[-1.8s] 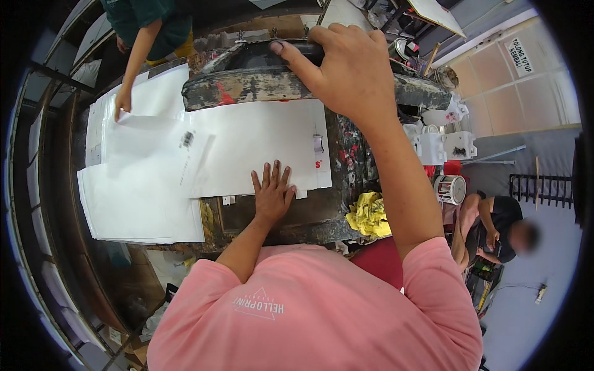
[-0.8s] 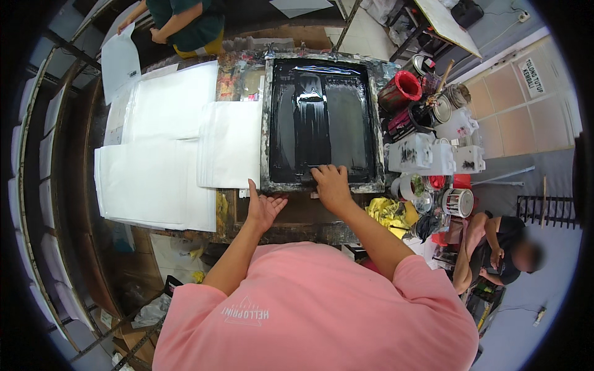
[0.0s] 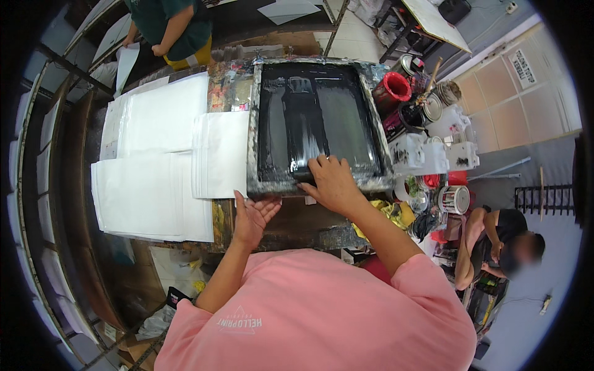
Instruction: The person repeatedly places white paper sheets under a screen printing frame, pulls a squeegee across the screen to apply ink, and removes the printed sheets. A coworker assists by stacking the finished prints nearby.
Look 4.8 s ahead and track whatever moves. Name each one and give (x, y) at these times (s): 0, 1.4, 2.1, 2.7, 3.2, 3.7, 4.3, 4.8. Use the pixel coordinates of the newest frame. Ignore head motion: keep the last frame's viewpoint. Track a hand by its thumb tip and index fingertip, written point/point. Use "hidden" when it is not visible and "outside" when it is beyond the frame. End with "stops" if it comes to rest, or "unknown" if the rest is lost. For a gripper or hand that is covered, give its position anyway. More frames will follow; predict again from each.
ink-stained screen printing frame: (317, 126) (327, 93) (328, 93) (316, 92) (315, 117) (311, 131) (313, 126) (328, 94)
black squeegee: (316, 171) (319, 85) (319, 81) (321, 76) (318, 127) (313, 177) (318, 154) (317, 90)
white paper sheet: (226, 155) (211, 156) (107, 108) stops
white paper sheet: hidden (306, 167) (270, 160) (269, 158) (232, 158) (232, 158) (232, 158) (268, 162)
left hand: (233, 190)/(265, 190) (247, 180)/(238, 160) (291, 184)/(286, 166) (302, 195)/(297, 175) (217, 172)/(257, 153) (246, 190)/(272, 197) (241, 191)/(269, 196) (254, 185)/(231, 167)
right hand: (307, 186)/(314, 166) (288, 89)/(319, 79) (286, 80)/(317, 69) (290, 81)/(325, 74) (297, 141)/(315, 115) (311, 185)/(303, 174) (313, 169)/(310, 154) (290, 91)/(321, 82)

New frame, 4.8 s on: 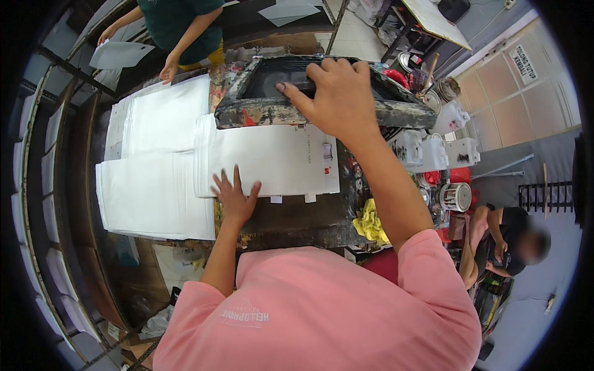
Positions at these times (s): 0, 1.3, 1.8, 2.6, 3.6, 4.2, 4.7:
ink-stained screen printing frame: (323, 93) (312, 87) (318, 96) (311, 130) (325, 92) (321, 87) (327, 90)
black squeegee: (312, 88) (322, 70) (307, 86) (310, 154) (317, 86) (317, 69) (317, 75)
white paper sheet: (269, 161) (182, 129) stops
white paper sheet: hidden (270, 160) (265, 162) (265, 162) (271, 162) (265, 155) (145, 73)
left hand: (255, 184)/(232, 167) (304, 191)/(298, 172) (265, 171)/(260, 146) (244, 192)/(268, 202) (254, 189)/(229, 174) (240, 164)/(219, 154) (286, 187)/(285, 168)
right hand: (285, 90)/(315, 81) (293, 73)/(326, 63) (283, 95)/(315, 77) (309, 162)/(302, 150) (288, 90)/(319, 82) (288, 71)/(319, 63) (288, 78)/(317, 68)

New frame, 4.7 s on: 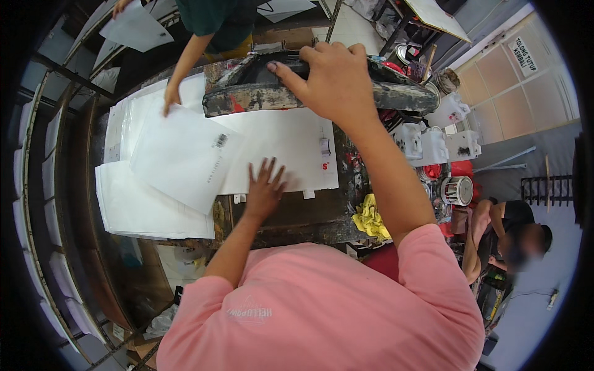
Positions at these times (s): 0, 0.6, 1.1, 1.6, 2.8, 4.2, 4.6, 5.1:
ink-stained screen printing frame: (317, 83) (316, 79) (306, 117) (309, 124) (309, 124) (315, 82) (319, 86) (313, 83)
black squeegee: (306, 69) (308, 62) (307, 128) (304, 85) (303, 102) (303, 66) (305, 75) (303, 62)
white paper sheet: (280, 153) (267, 150) (224, 153) (224, 153) (224, 153) (258, 151) (147, 87) (147, 87)
white paper sheet: hidden hidden hidden hidden hidden hidden (286, 153) (254, 153)
left hand: (283, 183)/(282, 164) (295, 186)/(285, 166) (231, 186)/(263, 186) (246, 195)/(269, 195) (246, 188)/(267, 197) (233, 162)/(206, 153) (255, 179)/(245, 160) unknown
right hand: (276, 73)/(307, 61) (275, 66)/(309, 56) (308, 137)/(300, 124) (301, 95)/(295, 83) (301, 112)/(296, 102) (272, 70)/(305, 57) (273, 78)/(305, 64) (272, 69)/(305, 52)

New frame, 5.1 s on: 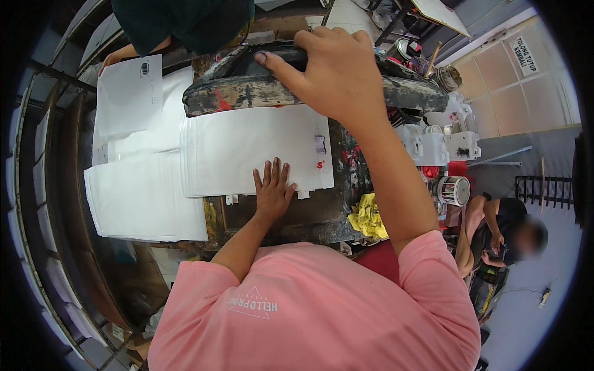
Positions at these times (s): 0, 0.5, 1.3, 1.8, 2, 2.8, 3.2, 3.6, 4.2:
ink-stained screen printing frame: (311, 80) (310, 107) (302, 117) (308, 100) (308, 86) (305, 80) (313, 75) (311, 81) (315, 84)
black squeegee: (301, 58) (306, 130) (297, 94) (306, 125) (299, 89) (294, 68) (298, 54) (300, 58) (299, 72)
white paper sheet: (245, 150) (215, 151) (215, 151) (215, 151) (215, 151) (225, 163) (154, 74) stops
right hand: (264, 66)/(303, 46) (288, 144)/(300, 117) (295, 107)/(290, 96) (279, 141)/(302, 119) (268, 97)/(301, 82) (263, 76)/(300, 59) (264, 64)/(300, 45) (264, 64)/(302, 48) (265, 80)/(300, 65)

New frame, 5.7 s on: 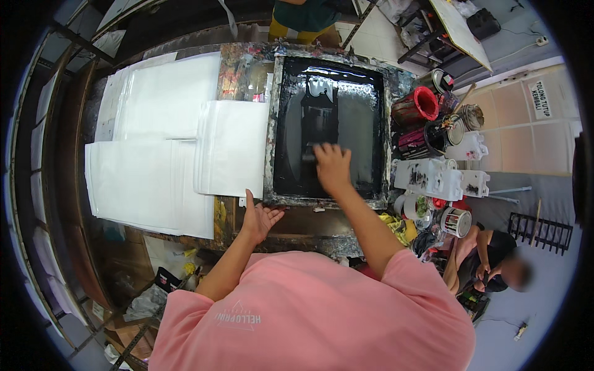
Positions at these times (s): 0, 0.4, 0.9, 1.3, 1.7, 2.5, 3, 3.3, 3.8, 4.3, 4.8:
ink-stained screen printing frame: (329, 128) (329, 128) (349, 107) (365, 85) (362, 96) (360, 103) (337, 126) (332, 129) (332, 129) (361, 115) (348, 85)
black squeegee: (325, 153) (331, 145) (365, 116) (391, 73) (369, 87) (370, 98) (336, 169) (330, 194) (334, 111) (366, 127) (399, 79)
white paper sheet: (236, 148) (236, 148) (273, 160) (273, 158) (249, 156) (201, 5) stops
white paper sheet: hidden hidden hidden hidden hidden (293, 157) (234, 147) (234, 147) (234, 147) (234, 147) (276, 156)
left hand: (245, 187)/(271, 196) (247, 190)/(269, 193) (268, 188)/(240, 162) (273, 185)/(241, 162) (194, 164)/(168, 150) (307, 198)/(308, 178) (227, 187)/(268, 185) (245, 187)/(273, 196) (248, 188)/(271, 198) (232, 179)/(262, 153) (271, 191)/(241, 167)
right hand: (321, 162)/(317, 147) (326, 154)/(324, 140) (336, 119)/(367, 110) (359, 69)/(386, 66) (334, 86)/(368, 78) (336, 94)/(370, 86) (331, 177)/(330, 156) (322, 205)/(318, 187) (327, 124)/(324, 110) (337, 132)/(366, 120) (366, 69)/(392, 68)

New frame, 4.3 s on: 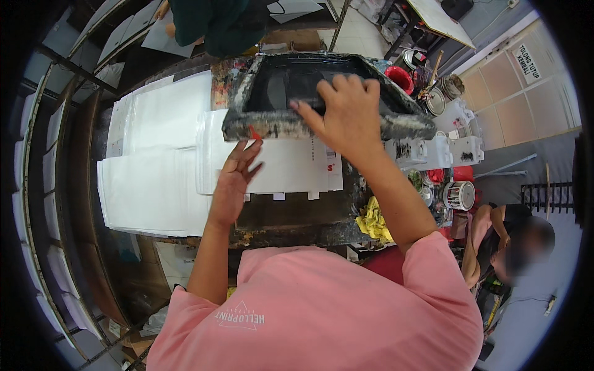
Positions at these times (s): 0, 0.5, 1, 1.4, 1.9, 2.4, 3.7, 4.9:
ink-stained screen printing frame: (323, 96) (309, 75) (324, 87) (322, 89) (323, 110) (317, 129) (317, 129) (322, 100)
black squeegee: (325, 102) (336, 53) (320, 74) (326, 64) (324, 116) (312, 81) (316, 130) (317, 94)
white paper sheet: (271, 165) (263, 154) (211, 154) (139, 85) stops
white paper sheet: hidden hidden (300, 156) (274, 158) (238, 158) (238, 158) (238, 158) (240, 154)
left hand: (221, 168)/(246, 146) (265, 187)/(236, 168) (199, 176)/(179, 165) (303, 193)/(298, 173) (235, 180)/(258, 155) (247, 198)/(272, 200) (250, 193)/(273, 201) (202, 175)/(184, 164)
right hand: (298, 111)/(325, 98) (305, 52)/(332, 48) (291, 78)/(324, 67) (295, 68)/(328, 58) (304, 132)/(319, 109) (308, 92)/(303, 81) (313, 140)/(307, 126) (286, 98)/(319, 87)

